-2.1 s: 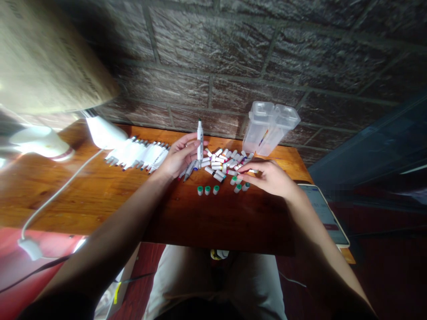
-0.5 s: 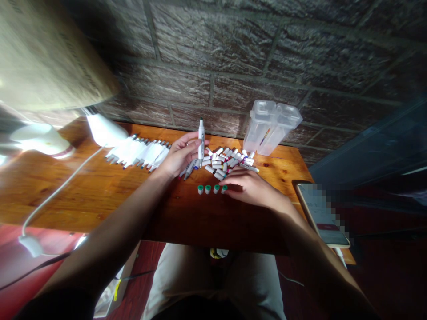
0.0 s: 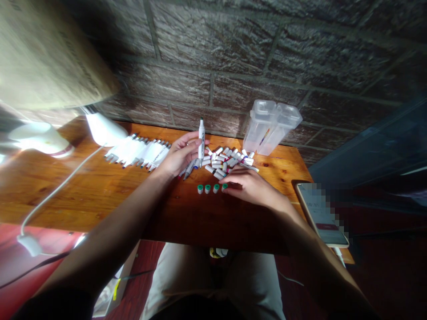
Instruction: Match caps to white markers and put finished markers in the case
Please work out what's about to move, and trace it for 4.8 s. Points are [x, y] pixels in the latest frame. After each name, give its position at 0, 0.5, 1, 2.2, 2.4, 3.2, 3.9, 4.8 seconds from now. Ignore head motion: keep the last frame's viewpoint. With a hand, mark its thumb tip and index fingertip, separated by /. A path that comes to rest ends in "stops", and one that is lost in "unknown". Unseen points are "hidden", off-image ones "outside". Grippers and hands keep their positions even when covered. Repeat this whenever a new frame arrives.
left hand: [201, 142]/[202, 135] [201, 143]/[202, 135] [201, 143]/[202, 135] [201, 143]/[202, 135] [201, 143]/[202, 135] [202, 143]/[202, 135] [205, 146]/[206, 138] [208, 154]/[208, 144]
right hand: [225, 189]/[219, 187] [225, 190]/[219, 185] [236, 182]/[229, 175] [239, 187]/[232, 177] [240, 184]/[233, 180] [245, 189]/[239, 178] [244, 190]/[239, 178] [228, 181]/[225, 176]

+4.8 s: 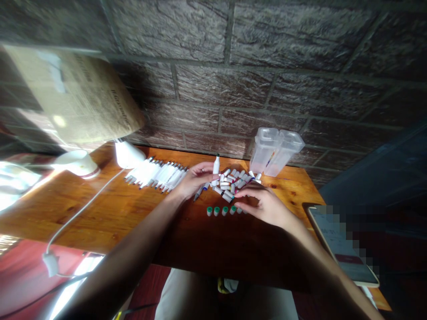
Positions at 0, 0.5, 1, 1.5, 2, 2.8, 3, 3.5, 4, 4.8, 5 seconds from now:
white marker: [216, 168] [215, 183] [215, 183] [220, 168] [218, 172] [219, 171] [214, 168] [222, 170] [224, 173] [233, 184] [233, 184]
white cap with dark green top: [255, 210] [255, 210] [255, 210] [255, 210] [255, 210] [259, 200] [250, 193] [245, 182] [243, 184] [246, 177] [246, 177]
left hand: [218, 178]/[218, 168] [227, 193]/[223, 181] [226, 192]/[223, 182] [222, 177]/[222, 161] [220, 175]/[220, 164] [221, 175]/[221, 165] [217, 171]/[218, 166] [222, 172]/[224, 169] [226, 175]/[224, 170] [236, 189]/[240, 181] [236, 189]/[240, 181]
right hand: [237, 204]/[234, 199] [234, 216]/[229, 205] [234, 214]/[231, 206] [245, 200]/[241, 193] [252, 196]/[248, 195] [256, 207]/[254, 204] [246, 200]/[245, 194] [238, 186]/[238, 185] [241, 185]/[241, 185] [241, 184]/[243, 177] [242, 184]/[243, 177]

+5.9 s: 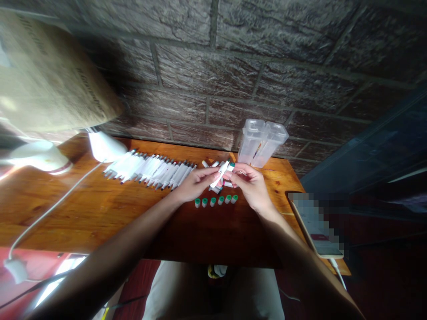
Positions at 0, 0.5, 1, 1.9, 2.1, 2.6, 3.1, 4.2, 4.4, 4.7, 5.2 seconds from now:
white marker: [220, 174] [220, 174] [220, 174] [224, 173] [224, 173] [230, 169] [224, 173] stops
white cap with dark green top: [230, 167] [231, 167] [231, 168] [233, 170] [238, 167] [244, 163] [235, 169] stops
left hand: [220, 176]/[227, 168] [221, 179]/[227, 170] [221, 180]/[227, 171] [223, 181]/[225, 171] [216, 173]/[224, 163] [210, 163]/[220, 168] [221, 181]/[225, 173] [222, 183]/[223, 174] [221, 184]/[222, 175] [221, 183]/[218, 174] [222, 185]/[217, 176]
right hand: [226, 175]/[228, 169] [227, 176]/[228, 169] [226, 176]/[228, 170] [223, 176]/[224, 175] [230, 171]/[229, 171] [236, 167]/[235, 167] [227, 174]/[225, 174] [225, 178]/[223, 173] [225, 177]/[226, 168] [230, 174]/[235, 172] [226, 178]/[233, 174]

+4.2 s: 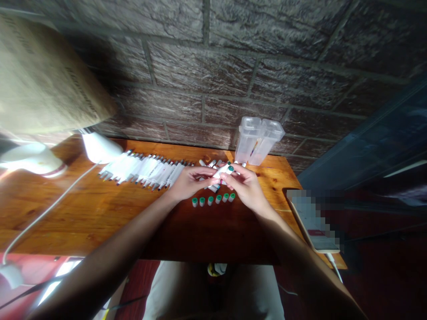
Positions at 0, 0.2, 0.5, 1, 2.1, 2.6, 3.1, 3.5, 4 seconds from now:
white cap with dark green top: [230, 169] [231, 168] [234, 166] [232, 169] [237, 163] [243, 161] [247, 157] [242, 158] [236, 161]
right hand: [221, 177]/[220, 172] [222, 176]/[223, 167] [226, 173]/[232, 171] [223, 177]/[229, 173] [233, 167]/[236, 158] [238, 163]/[243, 161] [242, 161]/[246, 154] [240, 163]/[243, 150] [235, 166]/[236, 152]

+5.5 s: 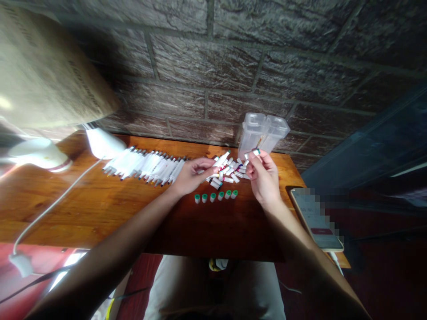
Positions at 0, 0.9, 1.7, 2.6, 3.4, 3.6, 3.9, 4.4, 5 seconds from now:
white marker: [221, 162] [199, 151] [205, 156] [205, 157] stops
white cap with dark green top: [255, 153] [233, 164] [225, 166] [225, 171] stops
left hand: [219, 170]/[217, 166] [201, 150]/[202, 148] [206, 155]/[206, 154] [206, 159]/[206, 155] [206, 159]/[208, 154] [206, 160]/[209, 154] [206, 161]/[208, 149] stops
right hand: [249, 155]/[253, 155] [232, 165]/[230, 160] [224, 173]/[223, 163] [222, 177]/[223, 169] stops

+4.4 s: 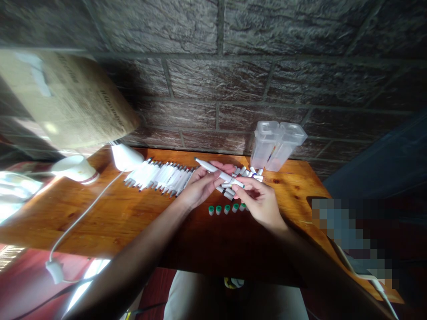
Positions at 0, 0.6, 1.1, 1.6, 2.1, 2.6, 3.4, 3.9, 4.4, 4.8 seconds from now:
white marker: [214, 171] [215, 169] [213, 167] [215, 171] [215, 170] [213, 166] [230, 182] stops
white cap with dark green top: [239, 184] [238, 183] [240, 181] [238, 185] [238, 185] [255, 173] [254, 173] [248, 177] stops
left hand: [220, 172]/[221, 165] [219, 170]/[221, 162] [218, 169]/[217, 163] [223, 175]/[220, 172] [222, 172]/[220, 169] [221, 172]/[221, 162] [231, 190]/[235, 178] stops
right hand: [234, 189]/[233, 181] [235, 188]/[234, 180] [237, 184]/[236, 179] [236, 184]/[230, 186] [235, 183]/[230, 191] [248, 177]/[249, 170] [247, 177]/[246, 171] [242, 182]/[241, 177] stops

